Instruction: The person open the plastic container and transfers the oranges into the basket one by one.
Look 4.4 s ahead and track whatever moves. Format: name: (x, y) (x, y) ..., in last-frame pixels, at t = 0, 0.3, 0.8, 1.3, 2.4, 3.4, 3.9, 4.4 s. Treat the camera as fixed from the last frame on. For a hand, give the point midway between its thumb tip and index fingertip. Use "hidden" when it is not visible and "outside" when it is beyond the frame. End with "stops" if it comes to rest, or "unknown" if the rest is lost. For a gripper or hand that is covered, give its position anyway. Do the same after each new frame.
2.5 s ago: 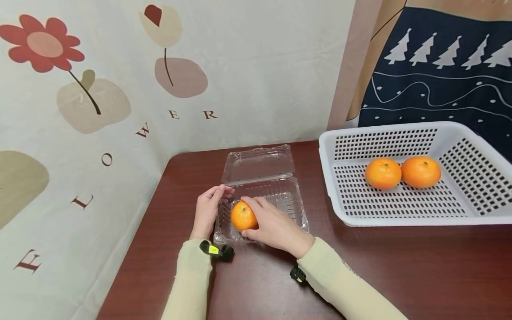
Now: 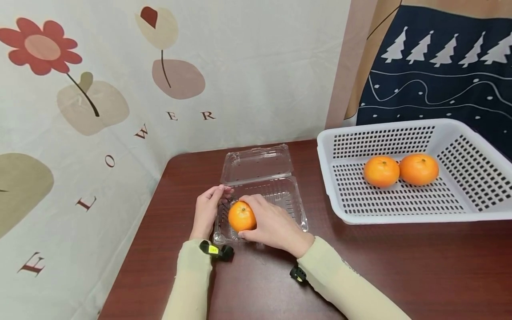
orange: (242, 216) (243, 215) (246, 209) (247, 207) (250, 201) (260, 186) (264, 182) (266, 179)
right hand: (232, 219) (232, 217) (235, 209) (236, 207) (237, 200) (247, 183) (250, 179) (252, 177)

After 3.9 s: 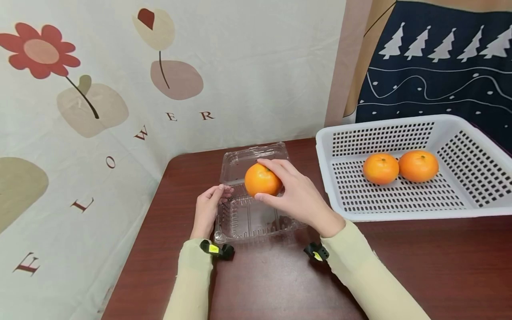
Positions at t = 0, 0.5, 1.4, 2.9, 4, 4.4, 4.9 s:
orange: (263, 181) (265, 178) (273, 169) (292, 157) (315, 149) (322, 148) (330, 151)
right hand: (249, 179) (252, 176) (260, 169) (280, 155) (304, 146) (312, 145) (320, 147)

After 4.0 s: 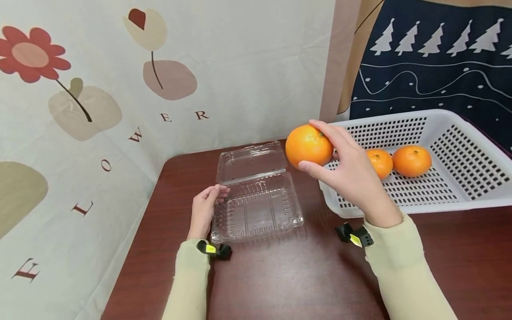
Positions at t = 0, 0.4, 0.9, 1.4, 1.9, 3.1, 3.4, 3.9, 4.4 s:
orange: (309, 148) (316, 146) (324, 149) (337, 154) (344, 157) (370, 166) (371, 166) (376, 165) (374, 161)
right hand: (298, 144) (305, 144) (314, 145) (327, 149) (332, 153) (356, 165) (358, 169) (361, 171) (361, 165)

